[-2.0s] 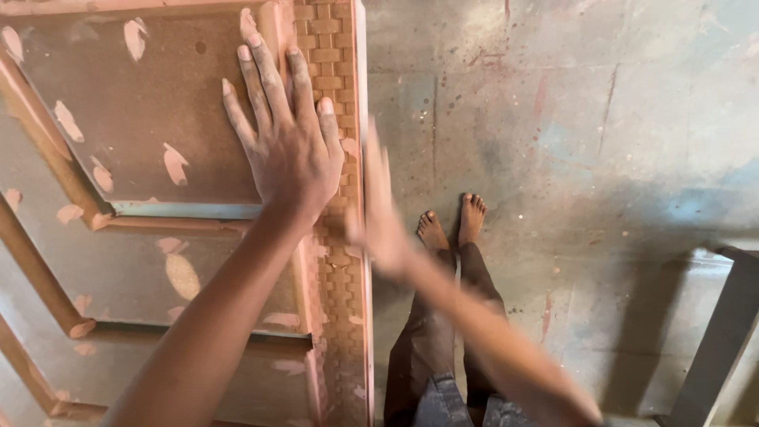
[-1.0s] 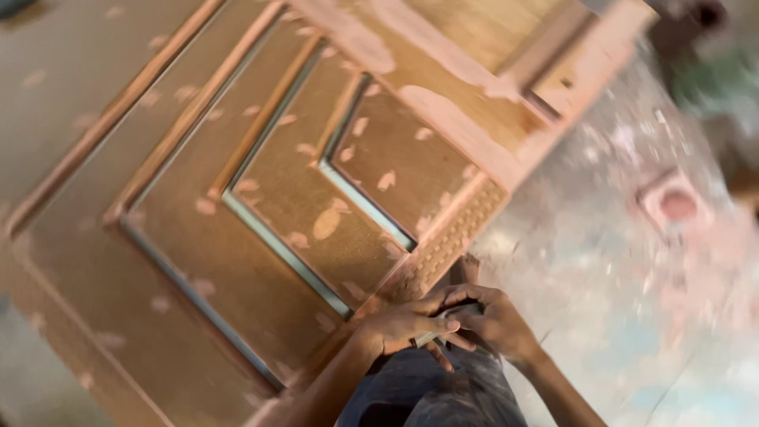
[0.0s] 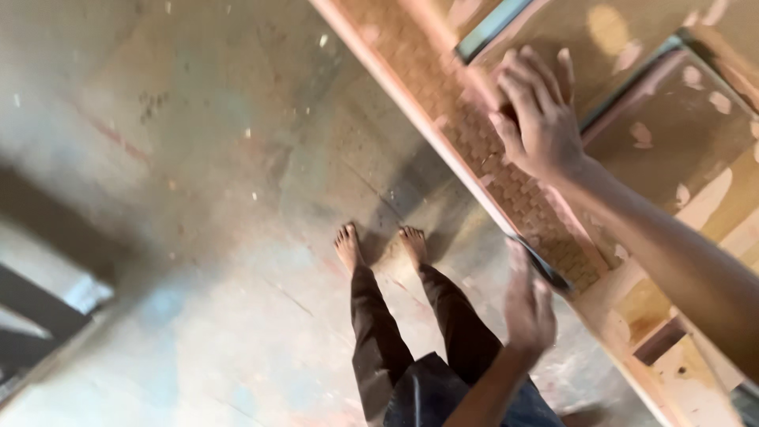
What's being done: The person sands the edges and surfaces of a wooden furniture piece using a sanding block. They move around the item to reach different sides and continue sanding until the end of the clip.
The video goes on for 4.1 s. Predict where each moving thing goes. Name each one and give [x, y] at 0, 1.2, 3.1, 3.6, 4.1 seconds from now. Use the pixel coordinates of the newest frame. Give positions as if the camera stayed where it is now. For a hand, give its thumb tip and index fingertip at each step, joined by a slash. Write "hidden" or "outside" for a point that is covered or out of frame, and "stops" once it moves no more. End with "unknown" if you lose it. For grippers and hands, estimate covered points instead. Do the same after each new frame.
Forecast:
dark grey sanding block: [543, 266] [495, 219] hidden hidden [428, 139]
left hand: [539, 279]/[512, 244] [529, 254]/[485, 214] [551, 273]/[508, 245] [497, 201]/[452, 172] [431, 133]/[392, 106]
right hand: [494, 114]/[501, 80] [482, 133]/[501, 80] unknown

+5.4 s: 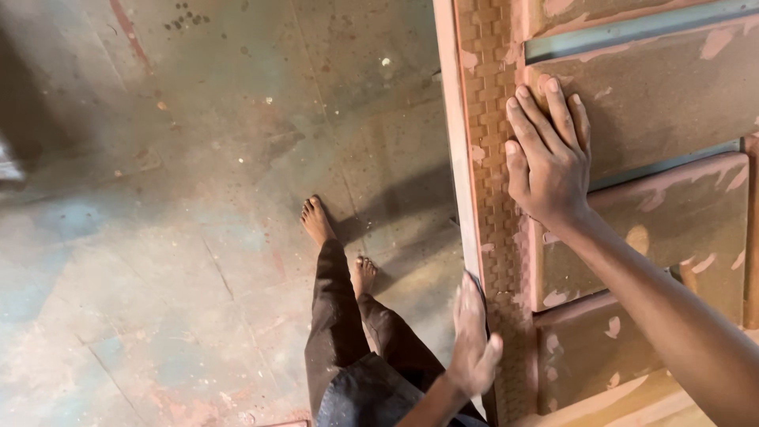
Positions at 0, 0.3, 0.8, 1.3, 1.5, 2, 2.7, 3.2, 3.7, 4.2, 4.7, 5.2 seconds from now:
dark grey sanding block: [479, 297] [475, 220] [462, 118] [460, 80] [459, 64] [456, 18] outside outside outside outside outside outside
left hand: [498, 307]/[468, 246] [497, 262]/[464, 202] [480, 168]/[445, 105] [491, 119]/[445, 58] [509, 129]/[444, 63] [502, 36]/[437, 4] outside outside outside outside outside outside
right hand: [517, 140]/[514, 103] [520, 138]/[518, 101] [517, 133]/[516, 97] [519, 128]/[518, 94] [527, 14]/outside outside outside outside outside outside outside outside

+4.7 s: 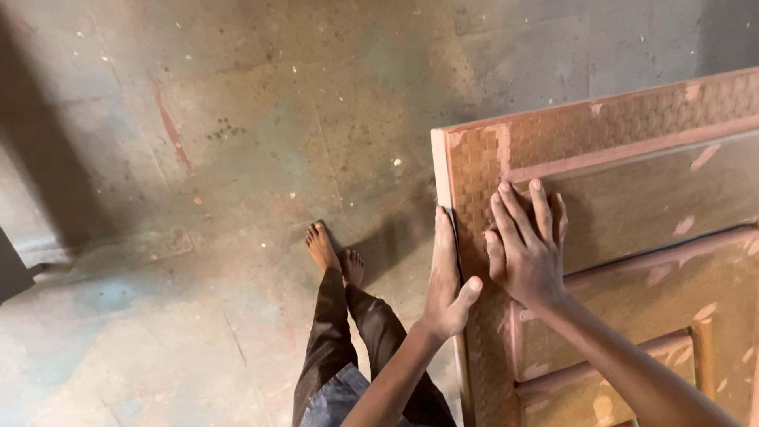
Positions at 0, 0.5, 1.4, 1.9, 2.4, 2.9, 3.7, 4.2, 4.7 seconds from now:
dark grey sanding block: [453, 232] [447, 234] [460, 337] hidden hidden hidden hidden hidden outside
left hand: [475, 240]/[436, 173] [472, 245]/[432, 180] [479, 337]/[444, 281] [478, 358]/[440, 294] [476, 374]/[449, 313] [468, 374]/[443, 312] [476, 403]/[447, 359] outside/[455, 387] [497, 422]/[455, 378]
right hand: [492, 230]/[497, 197] [493, 234]/[497, 200] [495, 232]/[500, 199] [493, 229]/[498, 194] [494, 235]/[499, 201] [497, 233]/[498, 202] [507, 232]/[511, 231] unknown

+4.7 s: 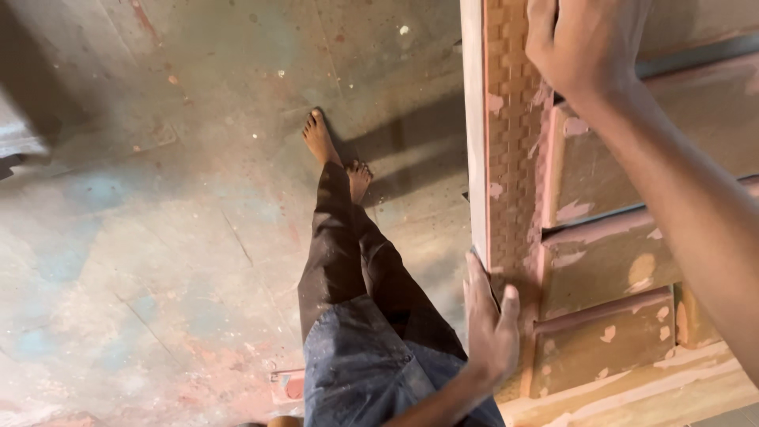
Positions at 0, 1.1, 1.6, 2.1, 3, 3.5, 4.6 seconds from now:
dark grey sanding block: [487, 280] hidden hidden outside hidden hidden outside
left hand: [516, 256]/[463, 222] [489, 11]/outside outside outside outside outside outside
right hand: [551, 3]/[557, 1] outside outside outside outside outside outside

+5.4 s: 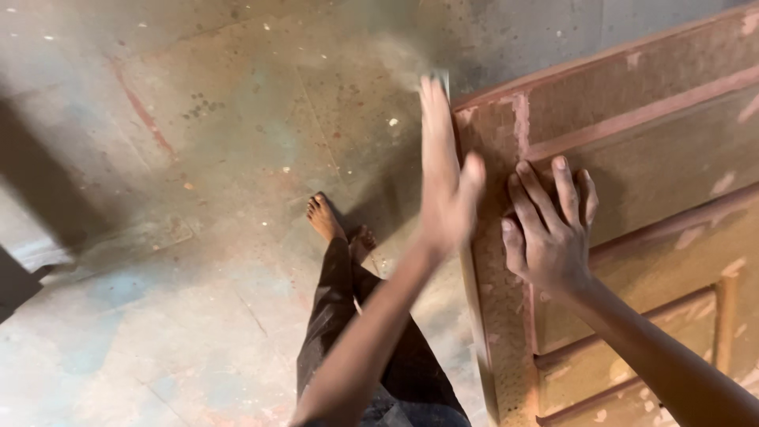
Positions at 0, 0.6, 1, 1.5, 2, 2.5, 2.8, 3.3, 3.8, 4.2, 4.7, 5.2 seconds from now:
dark grey sanding block: [445, 95] [462, 204] [468, 269] [474, 304] [488, 312] [494, 385] [496, 418] outside outside outside outside outside
left hand: [485, 177]/[435, 105] [494, 234]/[444, 160] [490, 279]/[444, 211] [504, 341]/[459, 278] [528, 353]/[477, 281] [482, 225]/[449, 181] [506, 404]/[467, 346] outside outside outside outside outside/[496, 426]
right hand: [509, 221]/[514, 184] [511, 218]/[515, 181] [508, 222]/[512, 182] [509, 225]/[513, 185] [513, 221]/[516, 180] [525, 225]/[521, 202] [514, 234]/[511, 218] outside/[549, 426] outside/[544, 424] outside/[546, 424] outside/[544, 426] outside

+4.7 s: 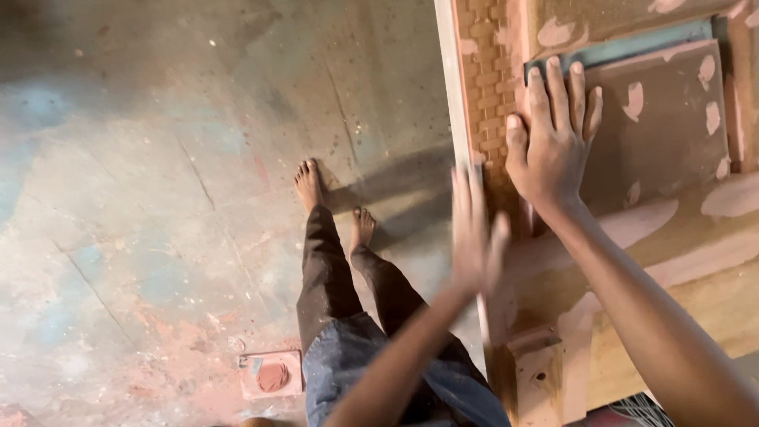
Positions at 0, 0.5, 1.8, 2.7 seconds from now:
dark grey sanding block: [474, 178] [457, 47] outside hidden
left hand: [502, 200]/[464, 152] [496, 84]/[449, 36] unknown
right hand: [512, 109]/[534, 63] [526, 116]/[541, 71] outside unknown

